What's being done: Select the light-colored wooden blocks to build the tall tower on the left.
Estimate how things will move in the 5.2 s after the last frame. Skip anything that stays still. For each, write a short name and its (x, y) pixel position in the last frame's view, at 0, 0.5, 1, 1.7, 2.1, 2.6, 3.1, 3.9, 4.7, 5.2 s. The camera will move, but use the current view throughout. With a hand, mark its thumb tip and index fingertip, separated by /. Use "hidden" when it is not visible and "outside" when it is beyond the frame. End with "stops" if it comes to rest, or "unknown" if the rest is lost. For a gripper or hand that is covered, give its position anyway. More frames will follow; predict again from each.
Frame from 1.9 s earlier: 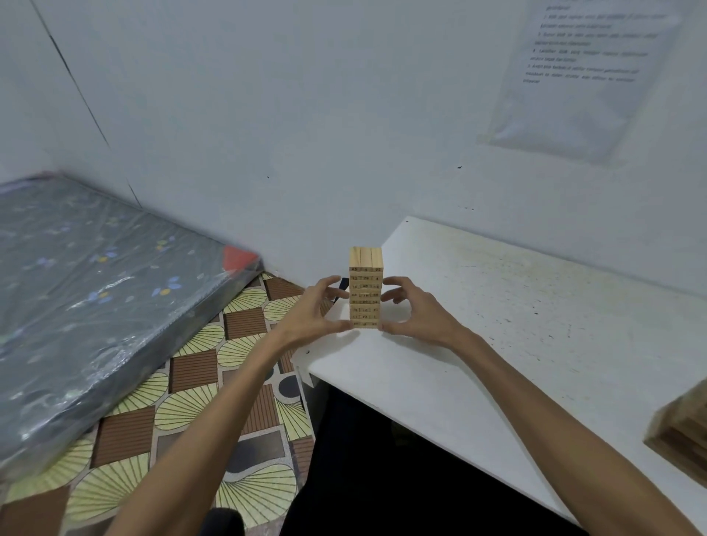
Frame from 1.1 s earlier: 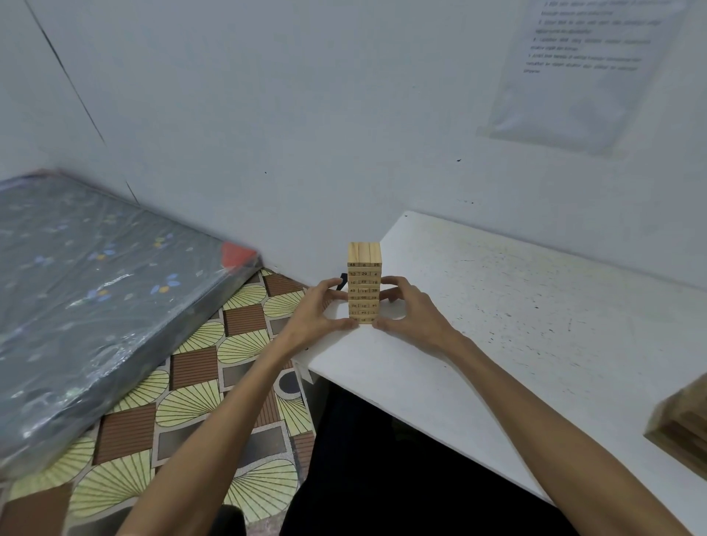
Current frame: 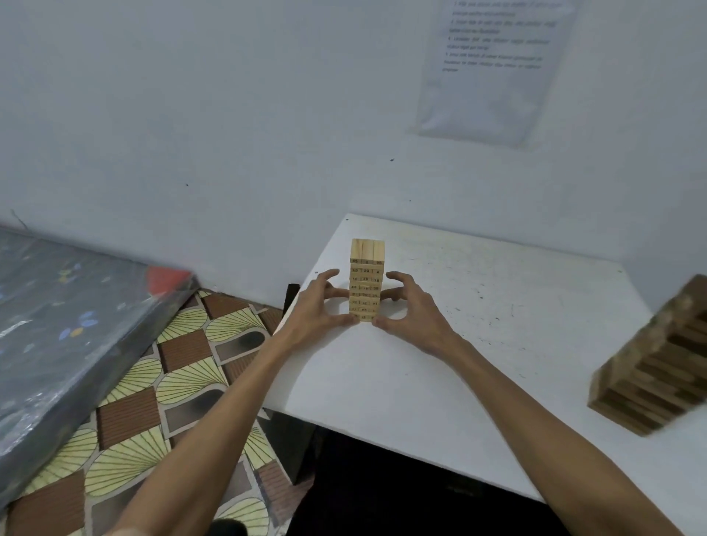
small light wooden numbered block tower: (366, 281) (402, 261) (418, 242) stops
left hand: (357, 319)/(335, 272) (390, 295)/(374, 251) (404, 273)/(392, 233) (407, 251)/(391, 226) (391, 211)/(404, 221) (399, 216)/(425, 228) (397, 204)/(412, 214) (394, 201)/(416, 210) (417, 246)/(413, 214) (418, 246)/(412, 216)
right hand: (371, 319)/(388, 275) (402, 297)/(423, 260) (415, 276)/(436, 245) (427, 263)/(442, 239) (448, 220)/(428, 227) (445, 225)/(411, 225) (454, 212)/(437, 217) (450, 212)/(430, 211) (423, 244)/(441, 218) (424, 245)/(441, 220)

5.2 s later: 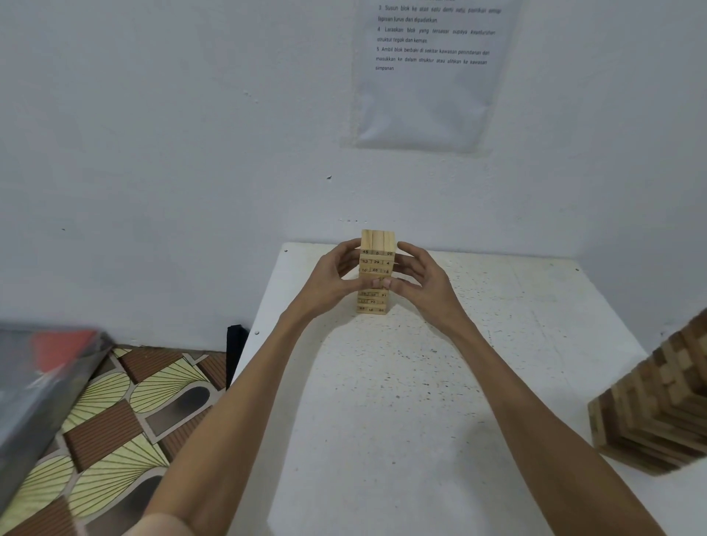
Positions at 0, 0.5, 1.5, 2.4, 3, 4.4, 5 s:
left hand: (377, 283)/(364, 245) (376, 286)/(354, 241) (367, 303)/(351, 263) (348, 252)/(376, 259) (346, 249)/(377, 254) (350, 215)/(369, 218) (343, 253)/(385, 260)
right hand: (385, 282)/(399, 247) (385, 286)/(405, 245) (379, 298)/(394, 260) (401, 259)/(366, 257) (402, 260)/(378, 256) (409, 221)/(388, 218) (409, 259)/(372, 257)

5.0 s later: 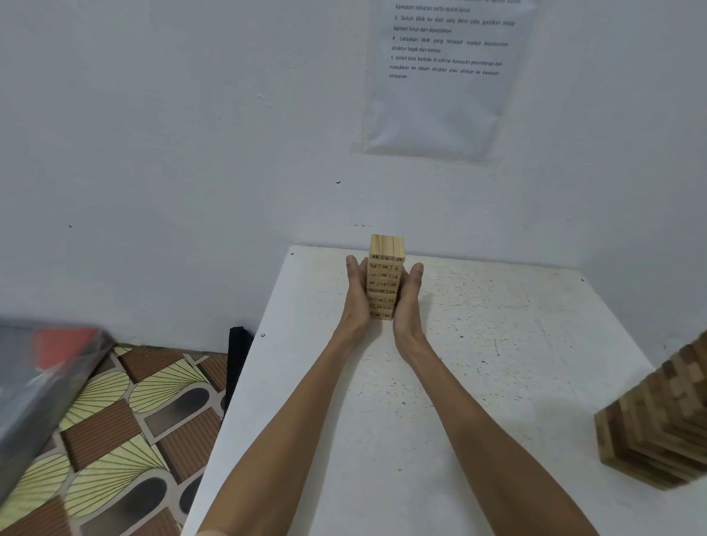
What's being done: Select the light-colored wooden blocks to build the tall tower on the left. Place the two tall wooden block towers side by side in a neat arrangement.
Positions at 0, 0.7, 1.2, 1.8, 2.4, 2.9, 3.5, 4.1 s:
large dark brown wooden block tower: (664, 419) (664, 419) (664, 419) (664, 419) (664, 419) (664, 419) (664, 419) (695, 406)
left hand: (351, 257)/(392, 265) (354, 255)/(391, 264) (355, 257)/(382, 263) (383, 352)/(378, 329) (516, 478)/(506, 419) (603, 512)/(579, 445) (645, 503)/(585, 390) (645, 486)/(588, 377)
right hand: (417, 265)/(379, 262) (413, 267)/(378, 264) (414, 265)/(386, 263) (416, 356)/(420, 335) (543, 496)/(549, 457) outside/(671, 521) (656, 512)/outside (659, 495)/outside

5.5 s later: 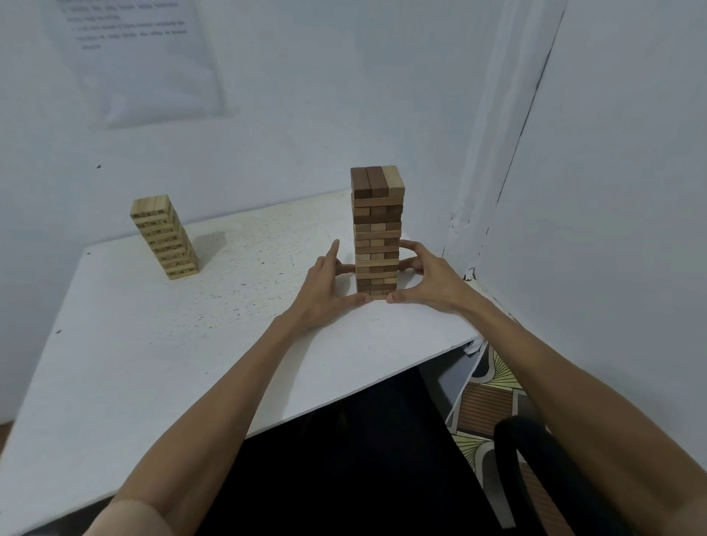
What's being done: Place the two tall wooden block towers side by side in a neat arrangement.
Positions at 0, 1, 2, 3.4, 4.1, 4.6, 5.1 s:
large dark brown wooden block tower: (378, 233) (285, 214) (264, 199) (263, 196) stops
left hand: (371, 294)/(332, 239) (295, 263)/(250, 226) (262, 233)/(224, 219) (211, 167)/(239, 178) (209, 160)/(240, 174) (208, 135)/(257, 149) (197, 132)/(225, 143)
right hand: (387, 297)/(398, 244) (304, 268)/(310, 217) (288, 247)/(298, 206) (288, 160)/(264, 173) (284, 152)/(263, 168) (271, 122)/(248, 146) (275, 112)/(266, 130)

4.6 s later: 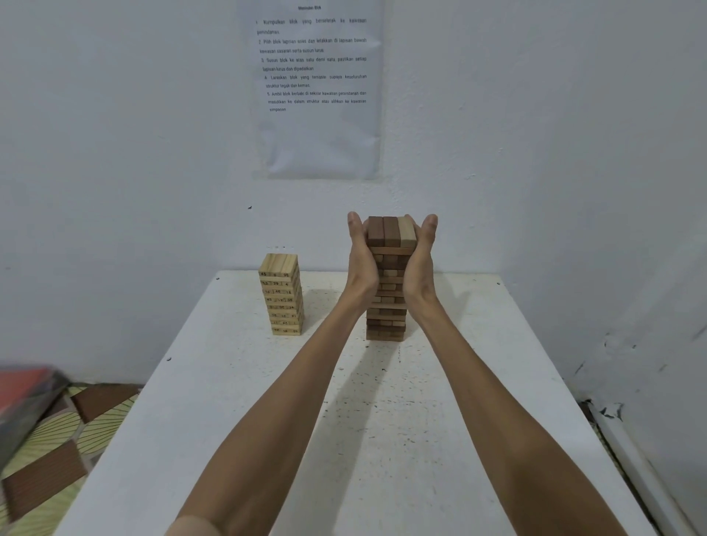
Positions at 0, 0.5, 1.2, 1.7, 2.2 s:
left hand: (355, 212)/(399, 228) (345, 206)/(367, 213) (348, 200)/(370, 205) (353, 269)/(390, 279) (353, 276)/(392, 283)
right hand: (428, 212)/(390, 221) (437, 204)/(415, 208) (438, 202)/(412, 205) (428, 276)/(386, 275) (421, 278)/(386, 275)

